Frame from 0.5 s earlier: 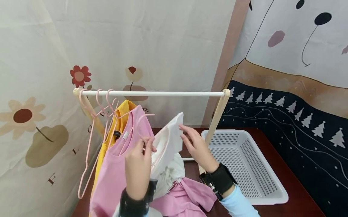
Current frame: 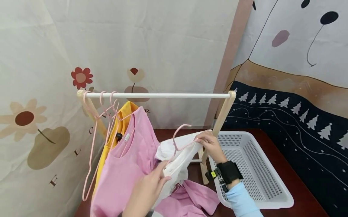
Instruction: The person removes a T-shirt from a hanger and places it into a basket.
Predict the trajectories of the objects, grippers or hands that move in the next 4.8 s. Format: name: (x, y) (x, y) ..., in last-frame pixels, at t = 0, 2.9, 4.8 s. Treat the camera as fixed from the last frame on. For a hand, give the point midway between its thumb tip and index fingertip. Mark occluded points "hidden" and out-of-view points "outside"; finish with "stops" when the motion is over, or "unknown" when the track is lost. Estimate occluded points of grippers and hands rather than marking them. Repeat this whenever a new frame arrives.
white printed T-shirt: (177, 164) (169, 171) hidden
pink plastic hanger: (177, 149) (202, 123) (201, 121)
left hand: (169, 169) (155, 164) unknown
right hand: (195, 141) (203, 134) unknown

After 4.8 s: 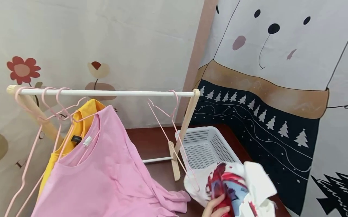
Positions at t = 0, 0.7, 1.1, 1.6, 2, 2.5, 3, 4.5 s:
white printed T-shirt: hidden hidden (209, 169) (201, 180) stops
pink T-shirt: (103, 175) (103, 175) (103, 175) (103, 175) (103, 175) (117, 183) (124, 185) (126, 185)
pink plastic hanger: (73, 122) (73, 122) (73, 122) (73, 122) (73, 122) (78, 118) (92, 134) (74, 161)

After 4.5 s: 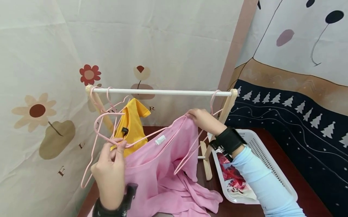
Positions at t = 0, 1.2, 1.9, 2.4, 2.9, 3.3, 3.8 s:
pink T-shirt: (160, 172) (173, 185) (168, 186) (171, 187) (172, 187) stops
pink plastic hanger: (122, 146) (147, 134) (166, 119) (184, 106) (172, 116) stops
left hand: (123, 143) (151, 131) (133, 183) (137, 195) (143, 192) (154, 174) (167, 192)
right hand: (188, 117) (173, 124) (184, 109) (190, 102) (188, 112) (214, 135) unknown

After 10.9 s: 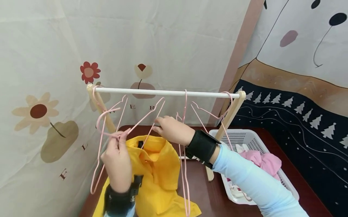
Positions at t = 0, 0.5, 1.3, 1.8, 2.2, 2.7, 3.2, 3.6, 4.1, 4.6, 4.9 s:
yellow T-shirt: (154, 176) (154, 176) (150, 183) (152, 188) (152, 189) (155, 187) (153, 187) (155, 188) (171, 191) (213, 185) (244, 169)
pink plastic hanger: (119, 136) (134, 127) (145, 119) (160, 108) (156, 115) stops
left hand: (125, 134) (141, 128) (126, 156) (125, 194) (131, 189) (141, 201) (151, 190) (153, 193) (170, 190) (209, 180) (238, 162)
right hand: (154, 128) (149, 122) (155, 113) (166, 106) (165, 114) (187, 143) (160, 192) (160, 197) (175, 191) (218, 178) (250, 163)

